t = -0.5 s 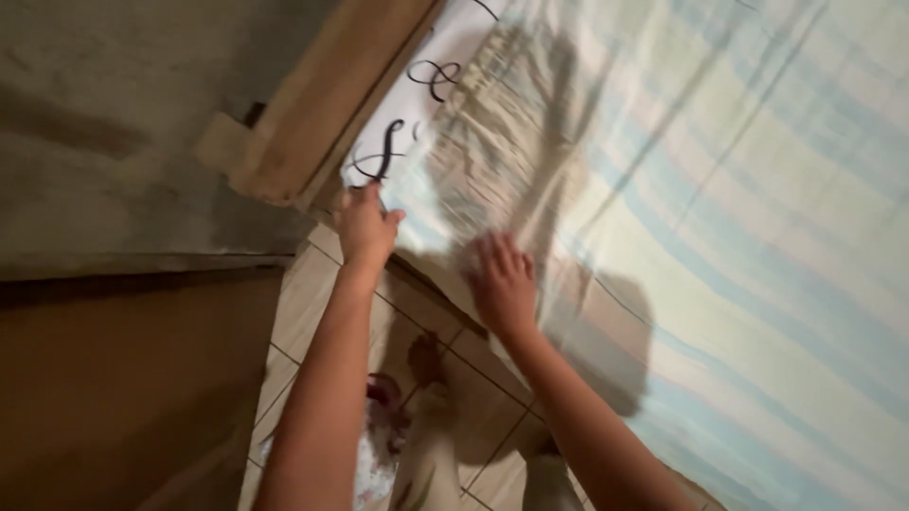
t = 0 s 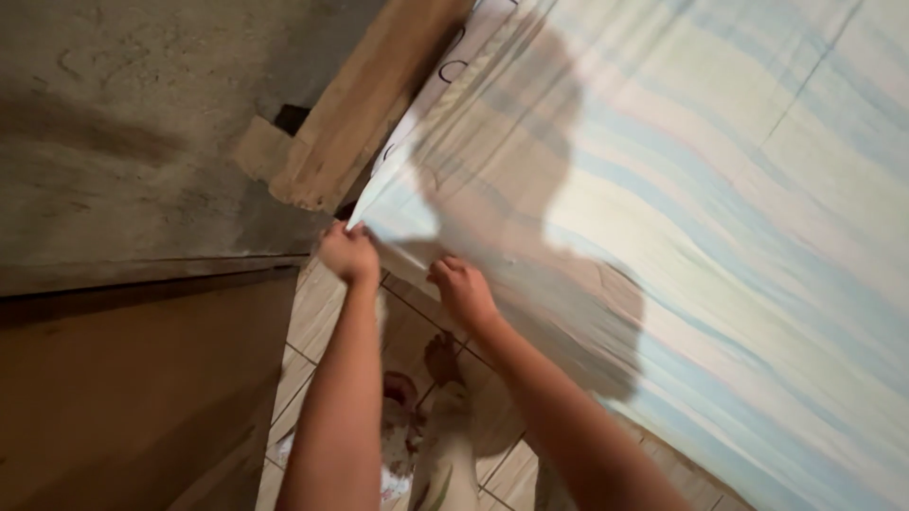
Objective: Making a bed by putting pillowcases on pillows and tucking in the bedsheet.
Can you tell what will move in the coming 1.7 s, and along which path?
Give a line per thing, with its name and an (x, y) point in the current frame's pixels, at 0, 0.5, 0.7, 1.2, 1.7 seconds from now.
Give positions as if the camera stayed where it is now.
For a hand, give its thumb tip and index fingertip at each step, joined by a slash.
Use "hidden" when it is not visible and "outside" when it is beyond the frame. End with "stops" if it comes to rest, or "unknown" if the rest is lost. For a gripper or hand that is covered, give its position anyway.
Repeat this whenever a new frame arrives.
pastel striped bedsheet: (675, 213) (689, 224) (701, 237) (730, 258) (805, 291)
left hand: (360, 226)/(351, 224) (403, 184)/(366, 193) (421, 191)/(365, 179) (517, 228)/(499, 189) (622, 287)/(594, 253)
right hand: (435, 276)/(435, 273) (479, 330)/(472, 306) (484, 331)/(469, 311) (551, 323)/(562, 292) (729, 379)/(771, 401)

